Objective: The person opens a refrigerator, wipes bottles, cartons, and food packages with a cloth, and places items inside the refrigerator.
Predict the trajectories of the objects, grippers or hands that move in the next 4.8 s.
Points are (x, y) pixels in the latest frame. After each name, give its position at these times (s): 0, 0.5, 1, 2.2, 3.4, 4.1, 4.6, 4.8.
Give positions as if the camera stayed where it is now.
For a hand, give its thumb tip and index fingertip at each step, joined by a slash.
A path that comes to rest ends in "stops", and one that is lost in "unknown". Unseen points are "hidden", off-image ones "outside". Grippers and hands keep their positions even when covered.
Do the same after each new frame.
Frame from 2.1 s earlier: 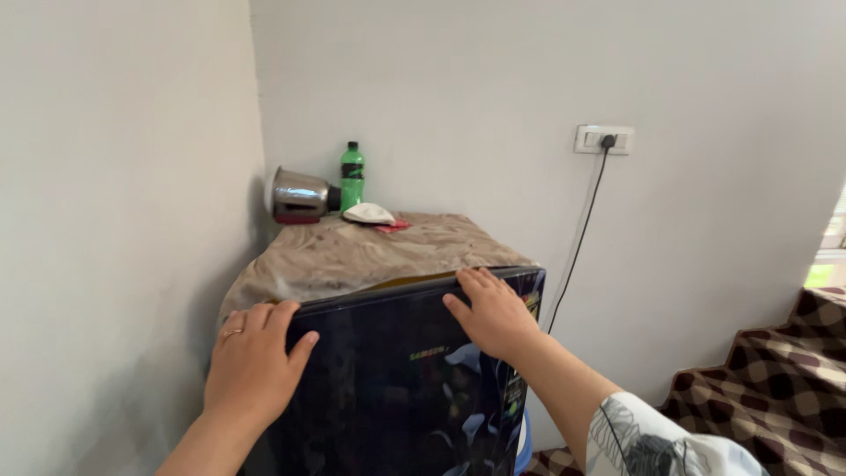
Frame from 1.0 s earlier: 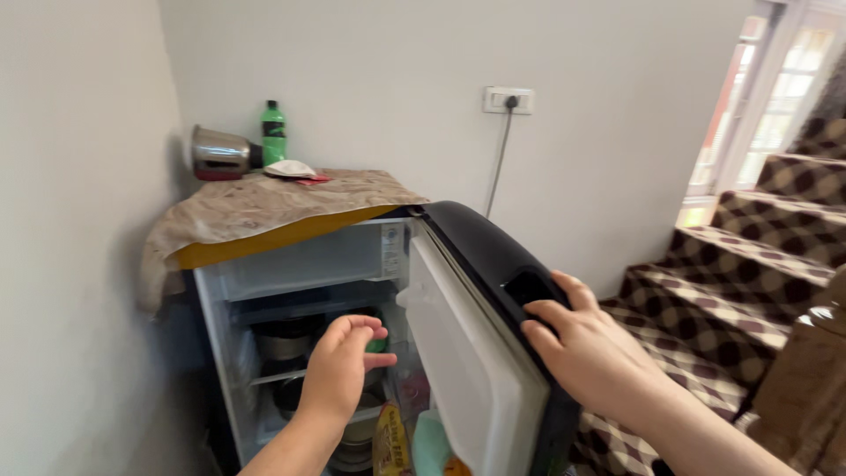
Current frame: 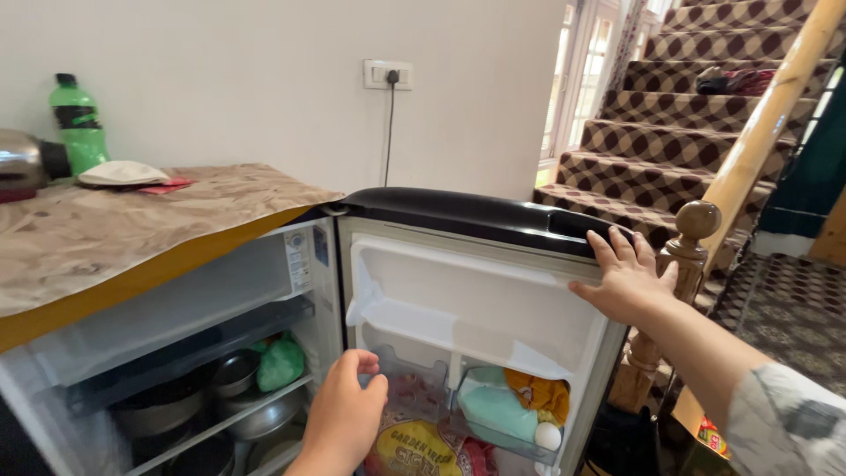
black refrigerator door: (473, 341) (462, 336) (467, 317) (453, 308) (452, 326) outside stops
orange cloth: (539, 393) (539, 393) (539, 393) (528, 392) outside outside outside outside
left hand: (379, 377)/(372, 362) (452, 340)/(451, 313) (510, 283)/(522, 225) (517, 309)/(521, 239) (581, 421)/(585, 388) outside outside outside
right hand: (574, 287)/(594, 236) (575, 274)/(589, 219) (565, 275)/(585, 219) (533, 401)/(551, 393) outside outside outside outside

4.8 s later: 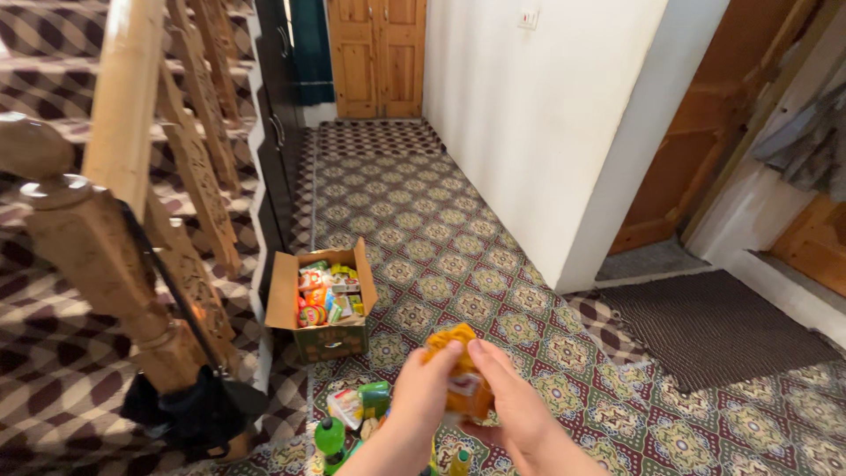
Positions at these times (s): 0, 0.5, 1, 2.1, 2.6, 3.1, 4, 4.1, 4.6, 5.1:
orange cloth: (460, 373) (466, 404) (411, 430) (446, 361) (474, 302) (356, 219) (303, 286) (293, 268) (317, 379) (359, 354)
green Mountain Dew bottle: hidden hidden (399, 442) (424, 397) (435, 369) (392, 346) (377, 343) (363, 338) (111, 339) (137, 357)
left hand: (452, 343)/(448, 352) (391, 368)/(396, 381) (343, 419)/(343, 426) (444, 432)/(404, 375) (479, 399)/(423, 348) (441, 422)/(377, 306) (335, 391)/(288, 331) (354, 392)/(270, 315) (169, 300)/(70, 313) (124, 321)/(59, 309)
right hand: (478, 344)/(469, 346) (470, 389)/(466, 380) (405, 438)/(408, 421) (440, 385)/(436, 366) (428, 326)/(460, 283) (422, 189)/(335, 228) (282, 281)/(297, 310) (314, 236)/(309, 285) (314, 342)/(300, 322) (355, 298)/(302, 315)

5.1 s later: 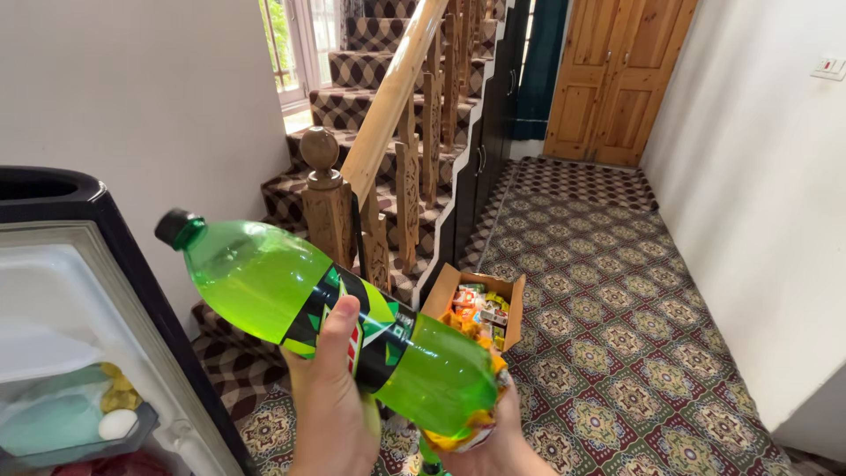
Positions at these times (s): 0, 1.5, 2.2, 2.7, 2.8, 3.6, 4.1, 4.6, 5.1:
orange cloth: (478, 390) (459, 286) (430, 360) (436, 393) (435, 379) (422, 419) (413, 358) (434, 294) (442, 304)
green Mountain Dew bottle: (346, 328) (460, 421) (340, 391) (290, 406) (290, 398) (315, 372) (362, 374) (474, 310) (429, 397)
left hand: (348, 306)/(322, 285) (503, 473)/(461, 364) (379, 389)/(331, 348) (316, 373)/(290, 362) (318, 370)/(290, 357) (340, 350)/(306, 338) (416, 385)/(342, 361) (428, 432)/(401, 366) (428, 464)/(387, 374)
right hand: (492, 342)/(447, 338) (422, 287)/(423, 276) (442, 369)/(433, 342) (444, 371)/(425, 348) (427, 354)/(430, 336) (438, 411)/(420, 389) (423, 298)/(403, 305) (345, 399)/(365, 379) (454, 272)/(420, 292)

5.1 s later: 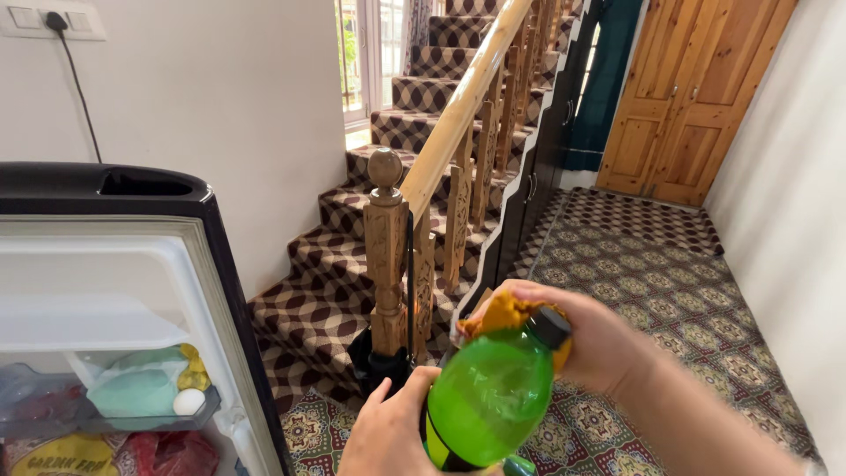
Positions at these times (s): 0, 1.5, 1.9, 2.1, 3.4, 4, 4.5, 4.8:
black refrigerator door: (126, 337) (126, 337) (126, 337) (126, 337) (199, 466) (214, 460) (224, 444) (220, 443)
orange cloth: (509, 317) (501, 420) (468, 418) (411, 425) (308, 459) (301, 462) (300, 469) (296, 475)
green Mountain Dew bottle: (486, 403) (411, 350) (352, 455) (278, 471) outside outside outside outside
left hand: (484, 465)/(446, 377) (369, 315)/(345, 300) (366, 418)/(314, 380) (303, 436)/(258, 411) outside outside outside/(252, 467) (276, 475)/(237, 465)
right hand: (523, 288)/(488, 303) (514, 348)/(476, 349) (452, 405)/(445, 405) (405, 387)/(401, 397) (295, 451)/(316, 432) (288, 461)/(316, 421) (287, 468)/(311, 427) outside/(309, 429)

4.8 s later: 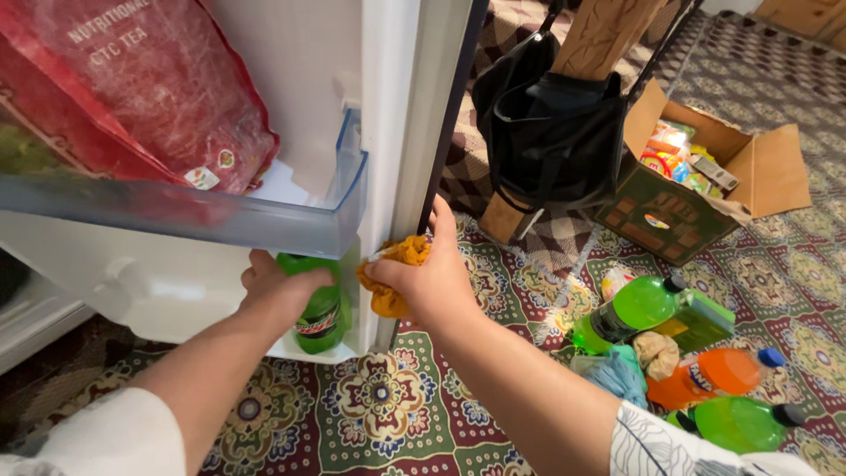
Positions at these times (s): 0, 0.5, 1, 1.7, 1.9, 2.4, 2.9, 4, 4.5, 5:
orange cloth: (395, 275) (422, 280) (713, 389) outside outside outside outside hidden hidden hidden
green Mountain Dew bottle: (734, 423) (734, 423) (734, 423) (734, 423) (734, 423) (734, 423) (764, 447) outside hidden hidden
left hand: (333, 280)/(258, 249) (315, 284)/(238, 279) (681, 394)/(628, 355) outside outside/(831, 412) outside/(724, 401) outside/(744, 407) outside unknown
right hand: (369, 268)/(427, 192) (405, 251)/(444, 243) (728, 319)/(682, 332) outside outside outside outside unknown

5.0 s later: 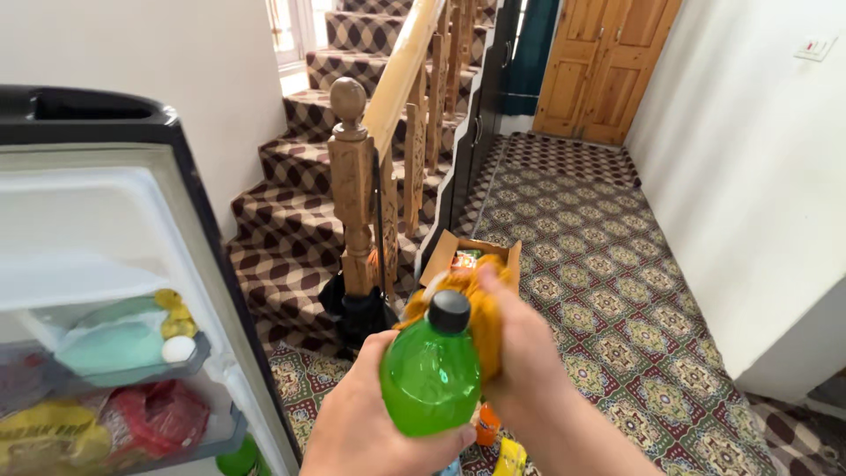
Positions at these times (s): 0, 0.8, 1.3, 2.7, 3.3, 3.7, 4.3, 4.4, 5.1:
orange cloth: (465, 311) (436, 257) (465, 287) (450, 372) (497, 359) (452, 398) (515, 252) (470, 209) (448, 185)
green Mountain Dew bottle: (431, 377) (456, 346) (422, 317) (389, 312) (387, 282) (374, 291) (363, 304) (394, 307) (438, 315)
left hand: (467, 432)/(420, 325) (489, 384)/(405, 318) (482, 321)/(392, 289) (419, 271)/(367, 256) (412, 242)/(338, 234) (409, 266)/(342, 255) (426, 312)/(351, 277) (454, 336)/(380, 295) (488, 365)/(402, 289)
right hand: (486, 267)/(453, 274) (435, 273)/(461, 279) (475, 271)/(440, 272) (460, 376)/(470, 350) (493, 305)/(443, 306) (484, 322)/(451, 319) (524, 217)/(489, 219) (516, 171)/(480, 179) (403, 215)/(401, 195)

